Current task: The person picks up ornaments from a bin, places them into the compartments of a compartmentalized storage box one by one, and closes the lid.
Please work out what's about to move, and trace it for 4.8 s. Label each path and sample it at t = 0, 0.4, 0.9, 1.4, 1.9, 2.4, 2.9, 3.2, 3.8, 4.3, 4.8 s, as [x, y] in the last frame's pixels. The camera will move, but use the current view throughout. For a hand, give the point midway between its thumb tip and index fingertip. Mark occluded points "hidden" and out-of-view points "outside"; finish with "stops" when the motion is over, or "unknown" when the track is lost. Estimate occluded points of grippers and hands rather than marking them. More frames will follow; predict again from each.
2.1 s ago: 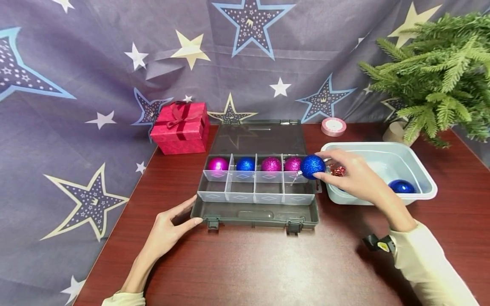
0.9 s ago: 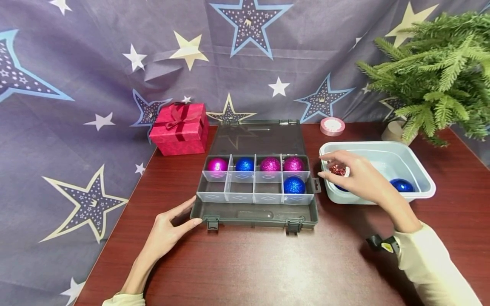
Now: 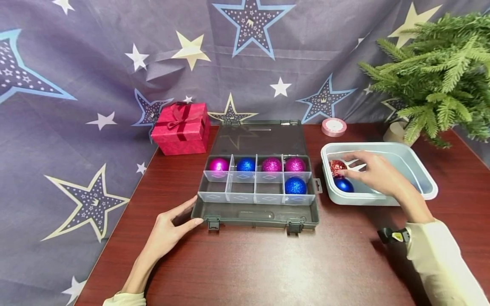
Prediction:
red sequin ball ornament: [337, 167] [338, 167] [338, 167] [339, 167] [342, 165] [344, 164] [341, 163] [333, 164] [313, 168] [293, 172] [279, 174]
right hand: [335, 166] [333, 166] [329, 168] [332, 167] [338, 163] [340, 163] [339, 162] [332, 163] [307, 167] [289, 171] [274, 173]

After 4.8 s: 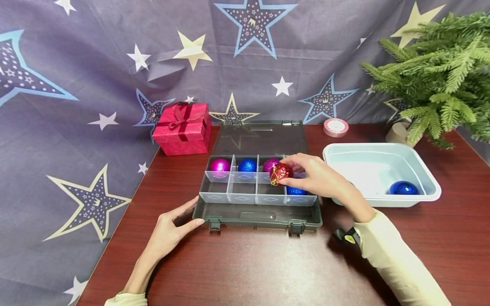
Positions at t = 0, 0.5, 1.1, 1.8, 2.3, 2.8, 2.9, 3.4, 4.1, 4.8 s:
red sequin ball ornament: [281, 174] [269, 187] stops
matte blue ball ornament: [346, 186] [346, 186] [346, 186] [346, 186] [346, 186] [346, 186] [346, 186] [345, 183] [348, 171] [330, 163]
right hand: [276, 173] [272, 173] [292, 171] [329, 166] [338, 175] [337, 180] [337, 181] [335, 184] [344, 168] [327, 159]

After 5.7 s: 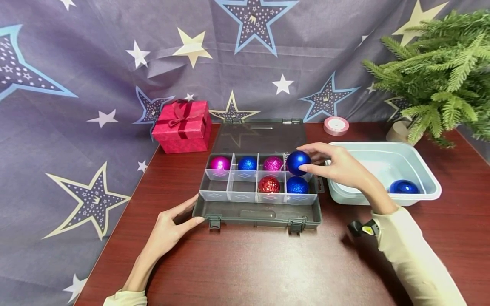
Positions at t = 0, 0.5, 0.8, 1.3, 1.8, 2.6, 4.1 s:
matte blue ball ornament: [299, 163] [281, 163] [269, 165] [262, 167] [251, 170] [242, 184] [242, 184]
right hand: [294, 159] [276, 161] [265, 163] [257, 164] [247, 167] [267, 166] [368, 165]

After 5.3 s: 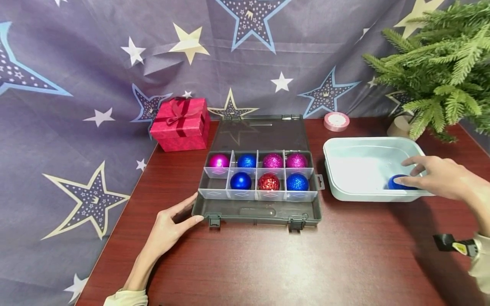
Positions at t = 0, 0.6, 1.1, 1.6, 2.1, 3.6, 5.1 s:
glossy blue ball ornament: [400, 182] [376, 176] [370, 169] [358, 162] [344, 156] [284, 160] [242, 166]
right hand: [395, 172] [369, 171] [362, 165] [353, 159] [340, 153] [279, 158] [235, 162]

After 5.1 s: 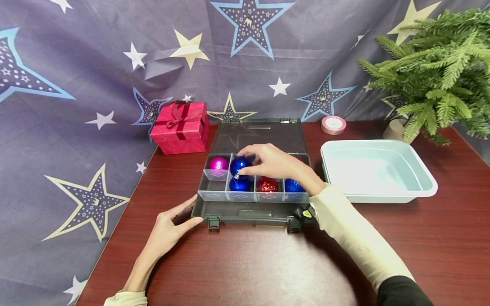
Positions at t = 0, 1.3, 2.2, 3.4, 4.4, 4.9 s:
glossy blue ball ornament: [241, 167] [219, 172] [215, 185] stops
left hand: [196, 206] [196, 206] [196, 206] [190, 182] [196, 127] [199, 129]
right hand: [234, 164] [212, 170] [225, 165] [299, 126] [299, 113] [295, 118]

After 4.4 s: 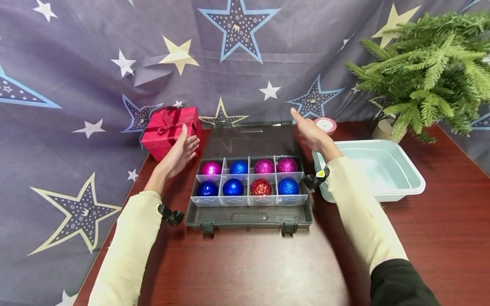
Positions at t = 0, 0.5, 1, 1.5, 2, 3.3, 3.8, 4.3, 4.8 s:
translucent gray storage box lid: [251, 141] [251, 141] [251, 141] [251, 141] [252, 140] [250, 127] [249, 122] stops
left hand: [187, 132] [191, 134] [196, 135] [198, 137] [197, 136] [189, 129] [183, 129] [179, 130] [176, 134]
right hand: [290, 116] [285, 120] [283, 123] [281, 125] [282, 123] [295, 108] [299, 107] [300, 111] [302, 121]

